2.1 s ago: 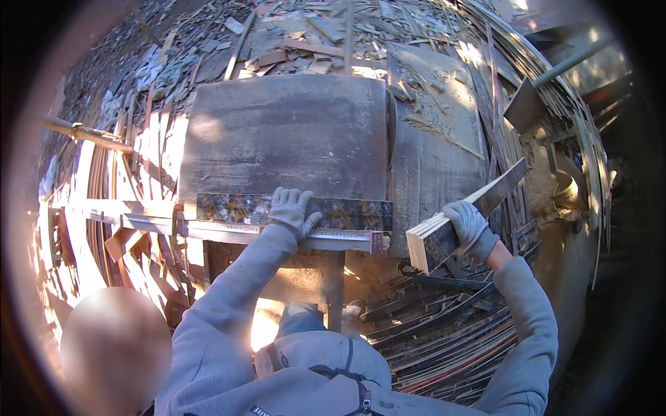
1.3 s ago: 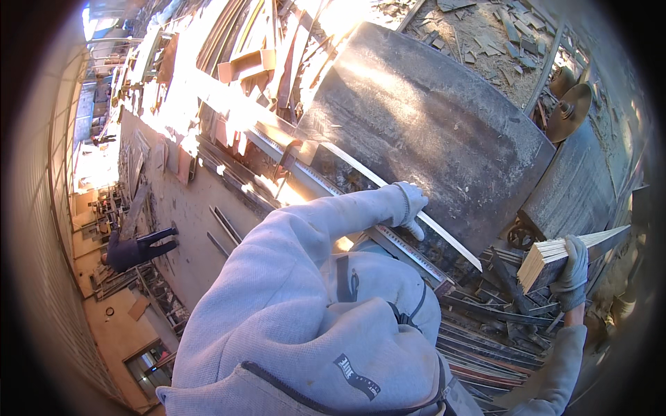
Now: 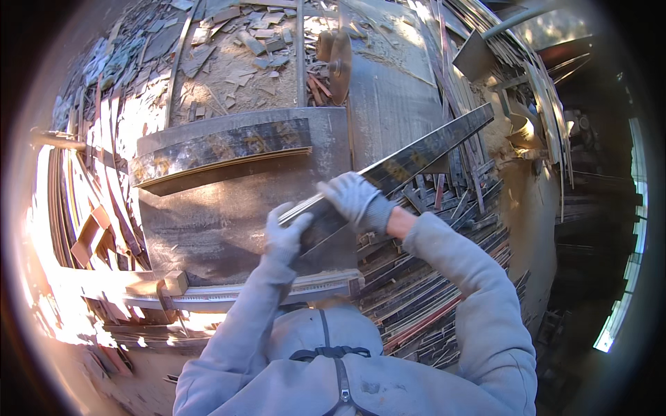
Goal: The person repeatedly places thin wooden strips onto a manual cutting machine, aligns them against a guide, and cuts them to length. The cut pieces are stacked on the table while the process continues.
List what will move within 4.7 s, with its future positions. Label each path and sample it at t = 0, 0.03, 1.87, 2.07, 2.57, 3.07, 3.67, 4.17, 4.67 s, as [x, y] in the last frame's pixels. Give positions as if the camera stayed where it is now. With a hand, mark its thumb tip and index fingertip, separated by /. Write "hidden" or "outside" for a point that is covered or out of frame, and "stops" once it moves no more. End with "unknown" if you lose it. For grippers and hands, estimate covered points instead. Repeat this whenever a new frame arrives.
black plywood strip bundle with yellow lettering: [387, 174] [382, 181] [331, 254] [323, 259] [320, 266] [337, 266] [347, 266] [346, 259] [344, 252]
left hand: [308, 213]/[294, 204] [290, 225]/[278, 214] [255, 278]/[247, 257] [249, 280]/[241, 260] [243, 285]/[237, 263] [232, 285]/[227, 260] [297, 277]/[288, 257] [297, 266]/[285, 252] [295, 258]/[284, 243]
right hand: [342, 207]/[324, 185] [337, 216]/[316, 191] [410, 249]/[396, 222] [407, 253]/[394, 227] [404, 258]/[391, 233] [399, 258]/[390, 234] [396, 262]/[387, 237] [397, 257]/[387, 229] [397, 249]/[387, 222]

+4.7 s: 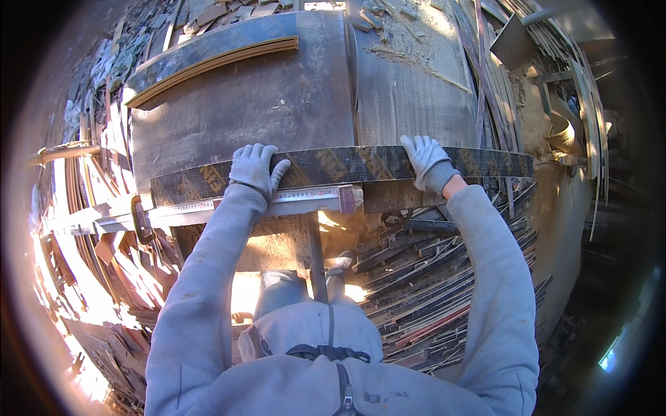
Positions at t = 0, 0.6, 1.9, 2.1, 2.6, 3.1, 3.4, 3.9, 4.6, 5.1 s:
black plywood strip bundle with yellow lettering: [349, 165] [347, 163] [337, 154] [337, 148] [464, 227] [527, 286] [517, 292] [501, 310] [379, 336] [330, 350]
short black lettered plywood strip bundle: hidden hidden hidden hidden [238, 197] [273, 351] [298, 400] [180, 285] [187, 305] [187, 305]
metal sliding saw table with ruler fence: [245, 107] [242, 105] [237, 97] [236, 96] [226, 118] [235, 225] [261, 300] stops
left hand: [285, 165]/[274, 147] [288, 213]/[291, 163] [284, 201]/[291, 155] [284, 195]/[291, 151] [305, 237]/[297, 173] [320, 347]/[280, 310] [334, 393]/[290, 364] [216, 273]/[174, 236] [225, 353]/[240, 353] [191, 331]/[198, 332]
right hand: [419, 176]/[405, 138] [417, 172]/[405, 135] [415, 163]/[404, 126] [415, 162]/[405, 126] [438, 251]/[417, 232] [491, 315]/[485, 304] [484, 323]/[477, 309] [464, 344]/[455, 323] [299, 381]/[273, 364] [453, 295]/[456, 293]

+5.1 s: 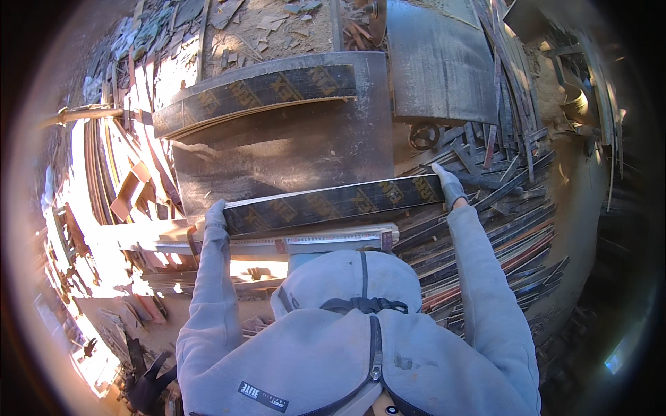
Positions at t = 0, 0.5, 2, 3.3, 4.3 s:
black plywood strip bundle with yellow lettering: [333, 204] [332, 213] [323, 217] [324, 198] [320, 193]
metal sliding saw table with ruler fence: [283, 151] [283, 151] [283, 151] [278, 132] [273, 122]
left hand: [221, 200]/[227, 202] [297, 205]/[292, 193] [342, 221]/[335, 196] [342, 212]/[329, 190] [338, 204]/[326, 183]
right hand: [433, 164]/[440, 172] [437, 182]/[435, 183] [415, 191]/[426, 191] [424, 190]/[421, 166] [421, 185]/[419, 161]

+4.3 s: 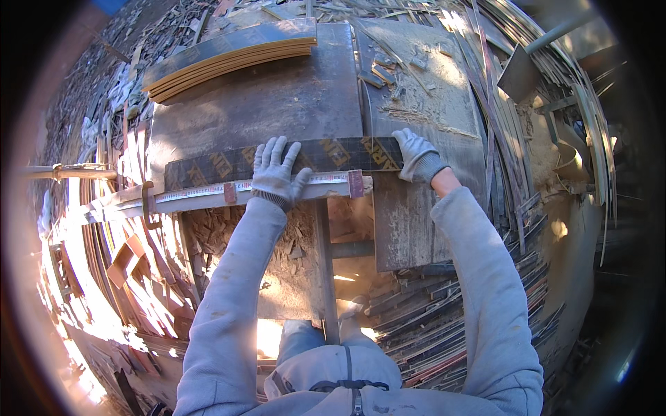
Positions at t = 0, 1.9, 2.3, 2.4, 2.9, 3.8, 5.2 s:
black plywood strip bundle with yellow lettering: [288, 159] [382, 130] [309, 97] [301, 119] [317, 101] [276, 34] hidden
metal sliding saw table with ruler fence: [258, 106] [371, 59] [308, 23] [279, 19] stops
left hand: [306, 171]/[295, 143] [413, 177]/[409, 126] [371, 148]/[357, 91] [361, 144]/[349, 81] [294, 108]/[320, 53] [276, 18]/[278, 35] [406, 404]/[406, 398]
right hand: [402, 165]/[396, 136] [612, 365]/[610, 361] [491, 185]/[483, 188] [452, 148]/[441, 161] [488, 99]/[481, 113] [425, 55]/[424, 60] [247, 373]/[253, 363]

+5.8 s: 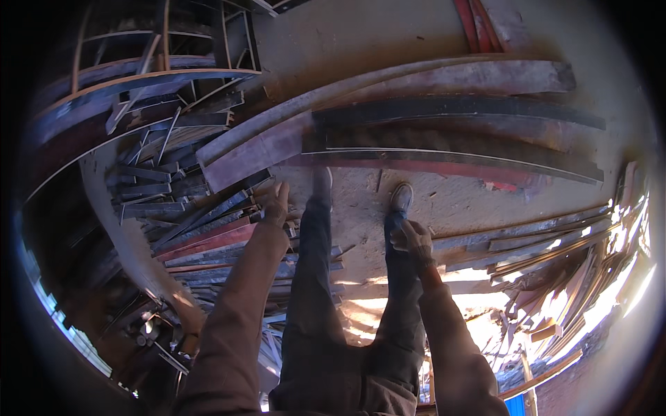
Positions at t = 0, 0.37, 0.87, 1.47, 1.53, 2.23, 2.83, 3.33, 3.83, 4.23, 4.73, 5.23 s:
long dark plywood strip bundle: [458, 135] [458, 135] [425, 137] [461, 167] [465, 169] [519, 274] [519, 312] [516, 314] [506, 307] [521, 320] [532, 337] [508, 369]
left hand: [282, 184]/[285, 183] [307, 132]/[297, 138] [325, 133]/[320, 101] [319, 185]/[327, 158] [322, 210]/[332, 182] [440, 373]/[436, 363] outside outside outside outside outside/[401, 411] [501, 350]/[468, 333]
right hand: [404, 222]/[397, 225] [360, 165]/[359, 176] [353, 148]/[352, 148] [357, 191]/[360, 195] [361, 204]/[365, 208] [450, 363]/[485, 335] [502, 402]/[510, 353] outside/[501, 374] [459, 414]/[472, 362] outside/[461, 384] outside/[451, 414] outside

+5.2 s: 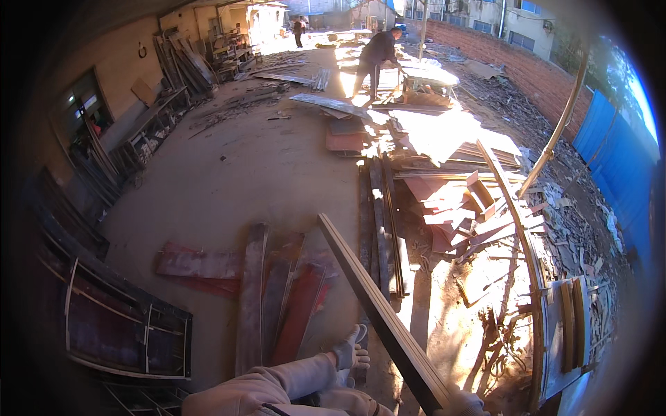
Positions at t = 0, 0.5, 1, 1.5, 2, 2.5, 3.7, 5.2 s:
long dark plywood strip bundle: [383, 312] [402, 354] [448, 315] [546, 324] [547, 351] [543, 342] [546, 328] [552, 344]
left hand: [360, 326]/[365, 349] [368, 295]/[375, 314] [433, 276]/[444, 290] [558, 329]/[557, 321] [563, 336]/[562, 346] [553, 333]/[545, 340] [543, 346]/[549, 347] [537, 372]/[548, 372]
right hand: [435, 404]/[450, 378] outside/[468, 406] outside outside unknown

